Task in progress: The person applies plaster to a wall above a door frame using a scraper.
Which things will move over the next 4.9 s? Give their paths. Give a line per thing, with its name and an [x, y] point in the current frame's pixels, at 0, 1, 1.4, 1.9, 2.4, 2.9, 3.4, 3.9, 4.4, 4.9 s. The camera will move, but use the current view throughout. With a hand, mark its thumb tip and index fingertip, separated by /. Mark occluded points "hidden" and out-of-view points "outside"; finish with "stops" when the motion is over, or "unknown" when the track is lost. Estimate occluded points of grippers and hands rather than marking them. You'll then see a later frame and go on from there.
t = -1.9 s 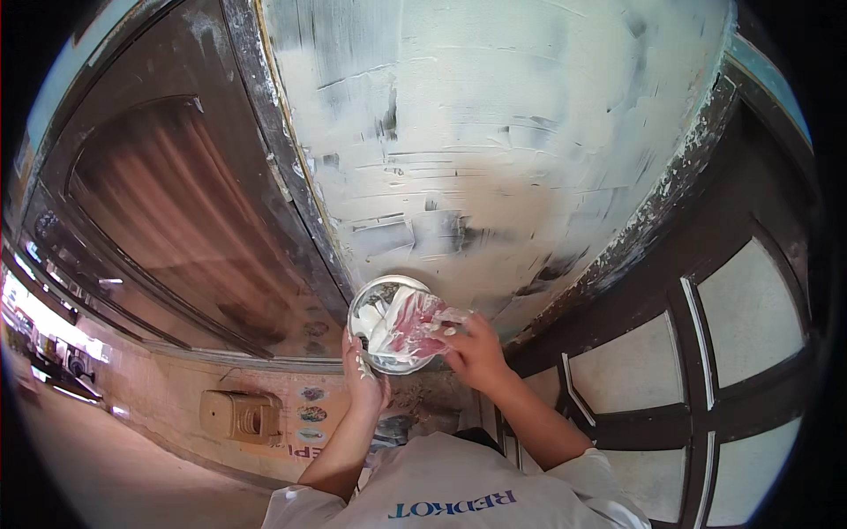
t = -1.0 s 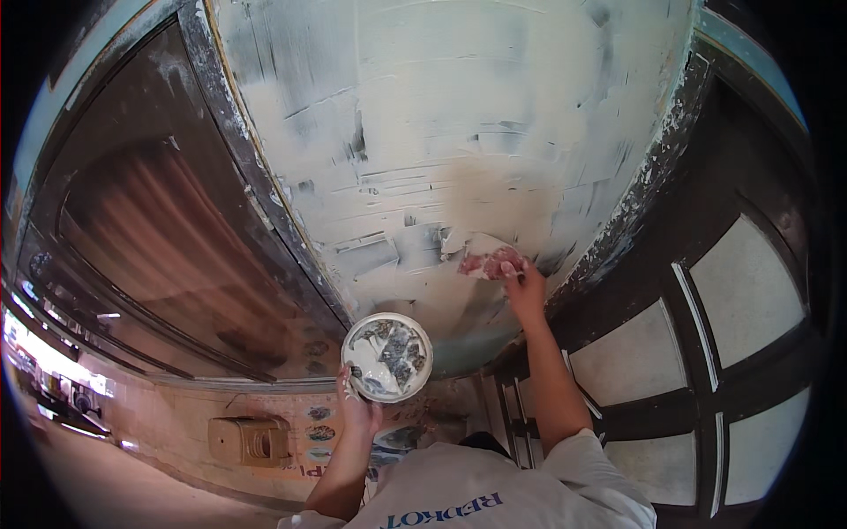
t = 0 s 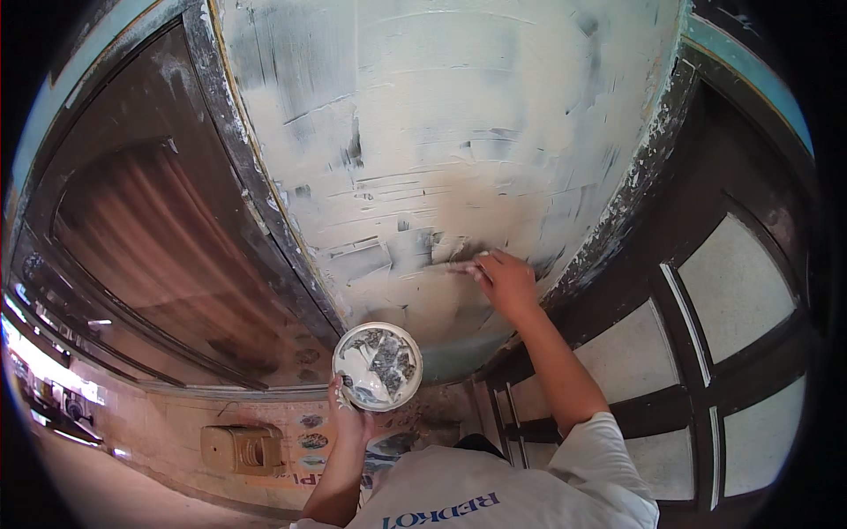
round plaster tub: [377, 366] [380, 369] [378, 373] [373, 376] [371, 378] [359, 385] [351, 389] [350, 389] [354, 385] [360, 385]
pink plastic scraper: [471, 267] [446, 250] [447, 267] [418, 253] [413, 263] [388, 263] [352, 222] [343, 258] [361, 258] [315, 145]
left hand: [335, 377]/[347, 362] [337, 380]/[350, 363] [336, 384]/[349, 366] [334, 390]/[344, 372] [329, 391]/[339, 374] [319, 398]/[329, 382] [314, 404]/[324, 387] [313, 403]/[322, 386] [316, 399]/[325, 382] [320, 398]/[330, 381]
right hand: [477, 269]/[484, 259] [478, 258]/[475, 247] [466, 269]/[466, 262] [442, 245]/[444, 237] [429, 263]/[426, 251] [399, 265]/[408, 254] [375, 222]/[382, 217] [361, 258]/[361, 256] [372, 257]/[380, 246] [343, 132]/[349, 116]

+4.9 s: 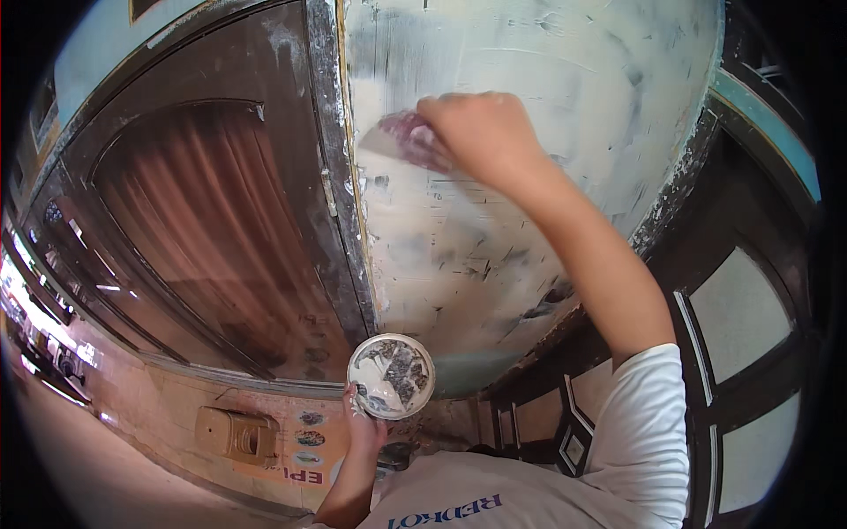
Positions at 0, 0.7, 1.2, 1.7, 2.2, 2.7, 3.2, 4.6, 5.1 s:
round plaster tub: [390, 377] [409, 377] [425, 380] [400, 385] [446, 366] [427, 383] [435, 397] [391, 374] [389, 379]
pink plastic scraper: [408, 140] [466, 274] [502, 311] [503, 287] [538, 333] [499, 297] [510, 250] [469, 236] [456, 256]
left hand: [350, 385]/[360, 370] [369, 384]/[378, 370] [385, 386]/[395, 372] [360, 396]/[371, 381] [407, 368]/[415, 357] [391, 394]/[401, 377] [403, 412]/[409, 394] [353, 382]/[360, 367] [350, 387]/[359, 374]
right hand: [435, 134]/[442, 122] [487, 286]/[495, 273] [514, 319]/[518, 311] [518, 298]/[524, 290] [549, 341]/[547, 337] [505, 303]/[504, 292] [511, 265]/[504, 262] [476, 253]/[471, 245] [468, 276]/[463, 265]

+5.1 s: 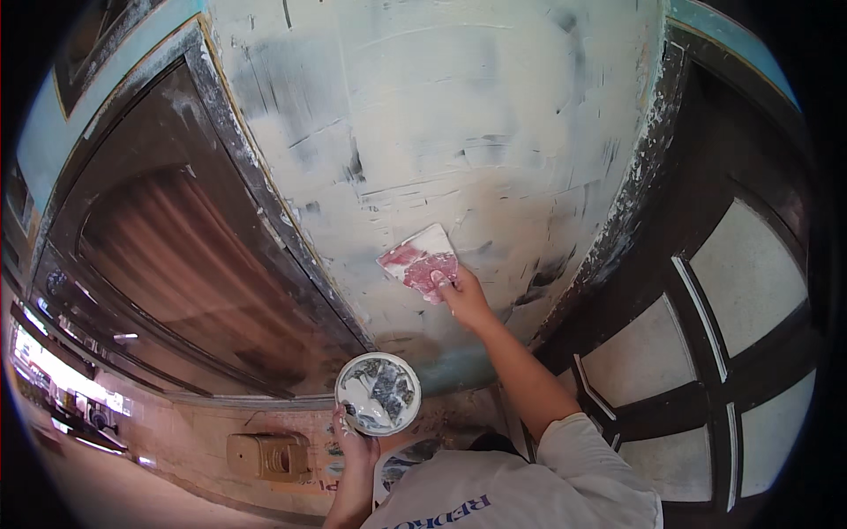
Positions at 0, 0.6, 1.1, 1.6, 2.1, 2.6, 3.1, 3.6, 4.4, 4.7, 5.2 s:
round plaster tub: [379, 394] [401, 396] [417, 395] [429, 396] [442, 407] [432, 411] [459, 394] [454, 402] [462, 374] [463, 370] [447, 366]
pink plastic scraper: [422, 262] [514, 263] [495, 253] [517, 244] [492, 276] [504, 287] [529, 289] [537, 305] [590, 98] [530, 240] [581, 5]
left hand: [341, 407]/[350, 393] [358, 410]/[370, 392] [375, 408]/[388, 391] [391, 409]/[402, 392] [408, 423]/[414, 405] [397, 427]/[408, 408] [424, 404]/[432, 388] [420, 415]/[428, 397] [421, 387]/[430, 367] [422, 380]/[430, 362] [405, 377]/[411, 359]
right hand: [438, 280]/[432, 270] [527, 271]/[524, 259] [514, 260]/[517, 250] [526, 259]/[520, 253] [502, 286]/[493, 283] [515, 298]/[506, 294] [539, 301]/[532, 300] [545, 316]/[540, 315] [613, 90]/[610, 72] [545, 231]/[544, 222] outside

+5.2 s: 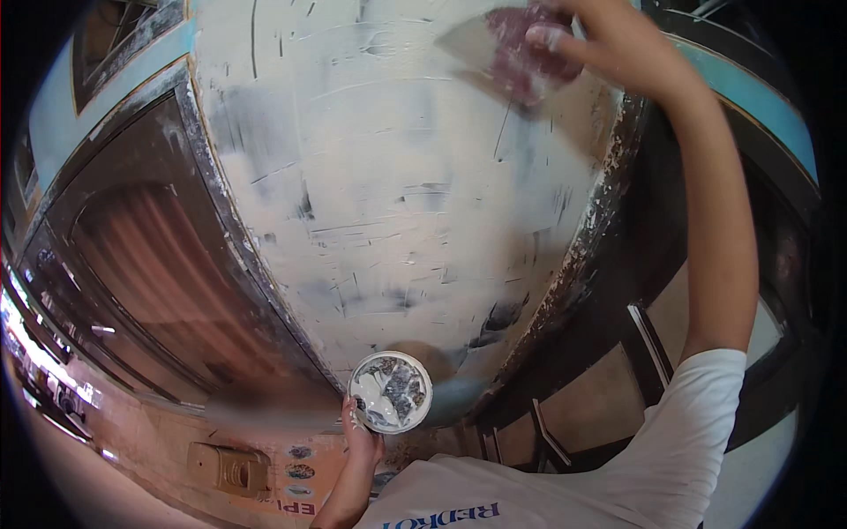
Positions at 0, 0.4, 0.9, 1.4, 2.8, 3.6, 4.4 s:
round plaster tub: [390, 393] [383, 398] [368, 398] [365, 397] [337, 413] [338, 426] [335, 423]
pink plastic scraper: [512, 53] [398, 230] [425, 69] [390, 87] [318, 282] [294, 237] [366, 316]
left hand: [349, 399]/[358, 383] [345, 405]/[353, 390] [332, 405]/[340, 390] [330, 405]/[336, 391] [303, 422]/[311, 407] [308, 435]/[314, 420] [299, 429]/[309, 416]
right hand: [533, 44]/[538, 32] [418, 219]/[419, 210] [448, 40]/[448, 25] [427, 55]/[427, 43] [336, 269]/[338, 263] [311, 222]/[309, 211] [376, 331]/[373, 319]

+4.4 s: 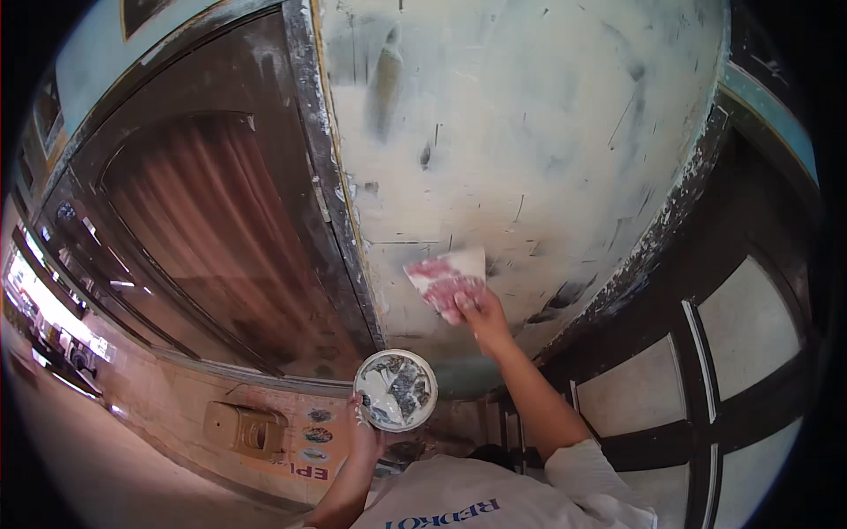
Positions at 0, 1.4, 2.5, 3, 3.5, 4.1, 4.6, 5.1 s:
round plaster tub: [396, 390] [405, 390] [453, 392] [465, 394] [474, 394] [480, 397] [469, 402] [472, 395]
pink plastic scraper: [449, 280] [467, 289] [523, 276] [559, 275] [556, 285] [593, 230] [550, 329] [535, 314]
left hand: [357, 395]/[367, 382] [365, 391]/[376, 378] [415, 390]/[426, 378] [430, 396]/[439, 383] [442, 401]/[449, 389] [451, 403]/[456, 390] [441, 406]/[446, 389] [441, 397]/[448, 383]
right hand: [459, 297]/[454, 285] [473, 302]/[468, 294] [531, 288]/[525, 284] [569, 289]/[562, 283] [566, 292]/[560, 293] [603, 254]/[597, 248] [563, 332]/[556, 332] [545, 318]/[540, 319]

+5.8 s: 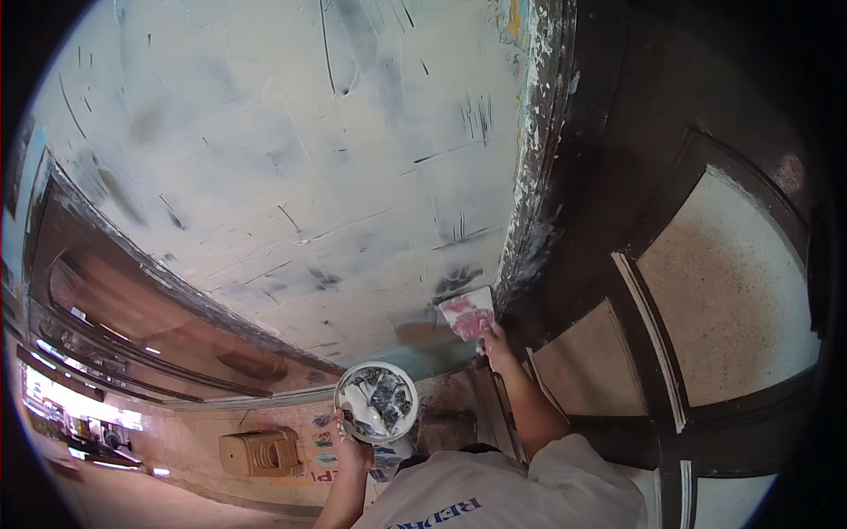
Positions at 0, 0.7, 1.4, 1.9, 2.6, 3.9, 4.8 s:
round plaster tub: [376, 402] [378, 404] [381, 401] [388, 401] [379, 418] [375, 411] [355, 423]
pink plastic scraper: [468, 315] [472, 334] [471, 299] [449, 177] [457, 300] [462, 316] [452, 281]
left hand: [337, 412]/[347, 395] [334, 412]/[346, 395] [340, 407]/[351, 391] [344, 406]/[357, 390] [338, 427]/[351, 407] [335, 421]/[349, 404] [316, 436]/[329, 416]
right hand: [481, 315]/[478, 321] [479, 334]/[478, 335] [482, 305]/[479, 307] [474, 202]/[469, 212] [476, 304]/[470, 305] [476, 328]/[477, 315] [464, 283]/[459, 290]

